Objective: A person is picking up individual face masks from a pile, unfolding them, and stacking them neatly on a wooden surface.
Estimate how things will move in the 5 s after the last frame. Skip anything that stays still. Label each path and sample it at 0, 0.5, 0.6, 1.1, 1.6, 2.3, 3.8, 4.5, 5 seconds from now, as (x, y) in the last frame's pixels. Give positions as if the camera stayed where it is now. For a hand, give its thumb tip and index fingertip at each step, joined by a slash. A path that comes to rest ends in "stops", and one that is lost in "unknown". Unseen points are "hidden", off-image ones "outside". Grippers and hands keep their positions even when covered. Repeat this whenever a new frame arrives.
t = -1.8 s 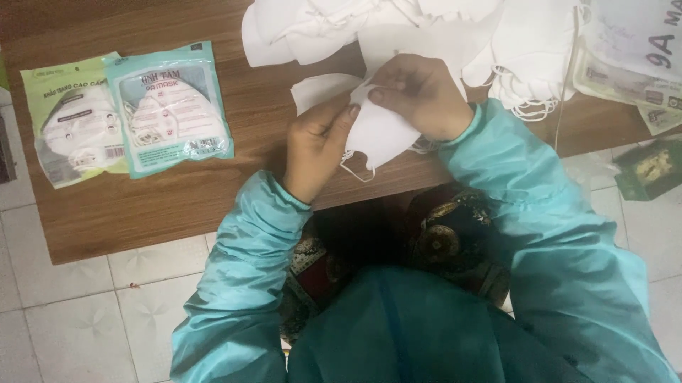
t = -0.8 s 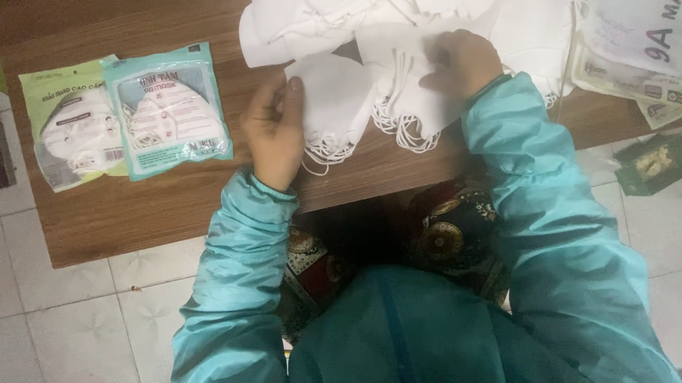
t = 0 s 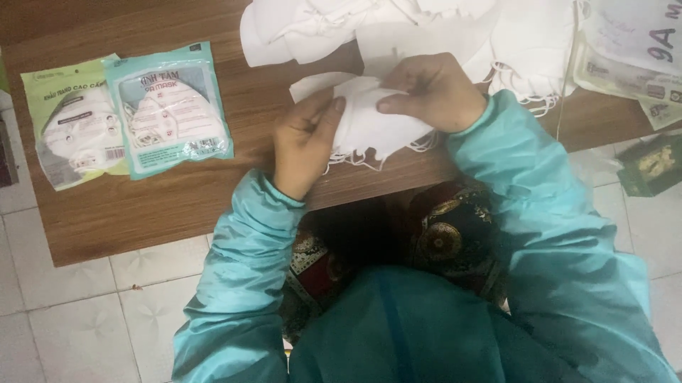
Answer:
white face mask: (386, 122) (378, 126) (378, 126) (359, 116) (331, 100) (341, 107) hidden hidden hidden
white face mask: hidden hidden hidden hidden (418, 91) (424, 96) (380, 129) (368, 125) (339, 105)
left hand: (340, 108)/(337, 91) (352, 115)/(345, 98) (354, 118)/(350, 102) (340, 109)/(335, 89) (291, 86)/(288, 71) (312, 95)/(309, 83) (347, 115)/(347, 97) (346, 111)/(343, 96) (304, 87)/(303, 77)
right hand: (386, 107)/(382, 87) (374, 102)/(376, 90) (372, 104)/(375, 91) (370, 114)/(369, 88) (415, 86)/(415, 43) (420, 88)/(425, 55) (373, 118)/(373, 104) (366, 114)/(367, 99) (417, 82)/(422, 38)

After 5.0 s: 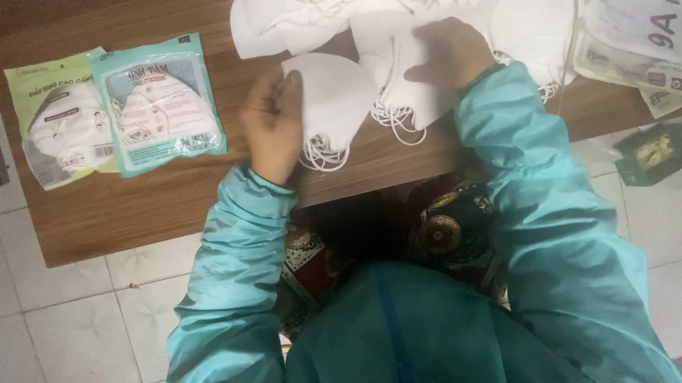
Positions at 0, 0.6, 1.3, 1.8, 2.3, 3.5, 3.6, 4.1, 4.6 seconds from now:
stack of white face masks: (330, 98) (336, 101) (334, 100) (328, 89) (324, 87) (345, 105) (342, 103) (334, 95) (327, 88)
white face mask: (420, 85) (417, 86) (419, 112) (374, 125) (376, 128) (347, 106) (344, 104) hidden hidden
white face mask: hidden hidden hidden hidden hidden (425, 80) (424, 86) (386, 130) (376, 135)
left hand: (297, 82)/(295, 71) (303, 86)/(300, 72) (307, 86)/(297, 73) (342, 107)/(336, 89) (351, 116)/(347, 100) (315, 92)/(306, 78) (315, 90)/(305, 75) (332, 102)/(327, 85) (346, 112)/(341, 91)
right hand: (413, 73)/(418, 28) (411, 73)/(419, 39) (411, 111)/(405, 67) (367, 114)/(370, 94) (362, 120)/(365, 100) (419, 65)/(425, 35) (424, 71)/(426, 49) (383, 115)/(386, 98) (369, 112)/(372, 100)

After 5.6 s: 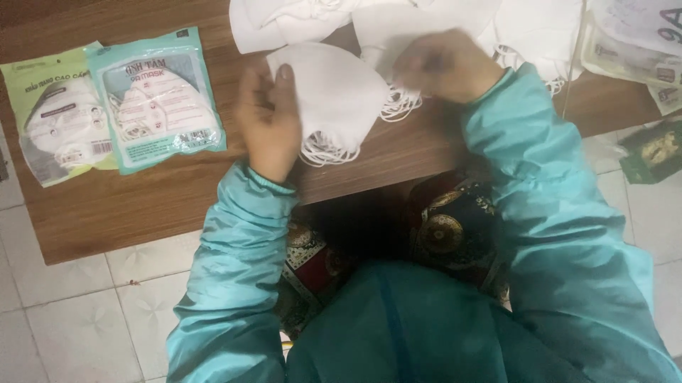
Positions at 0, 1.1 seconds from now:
right hand: (399, 81)/(402, 71) (404, 58)/(411, 15)

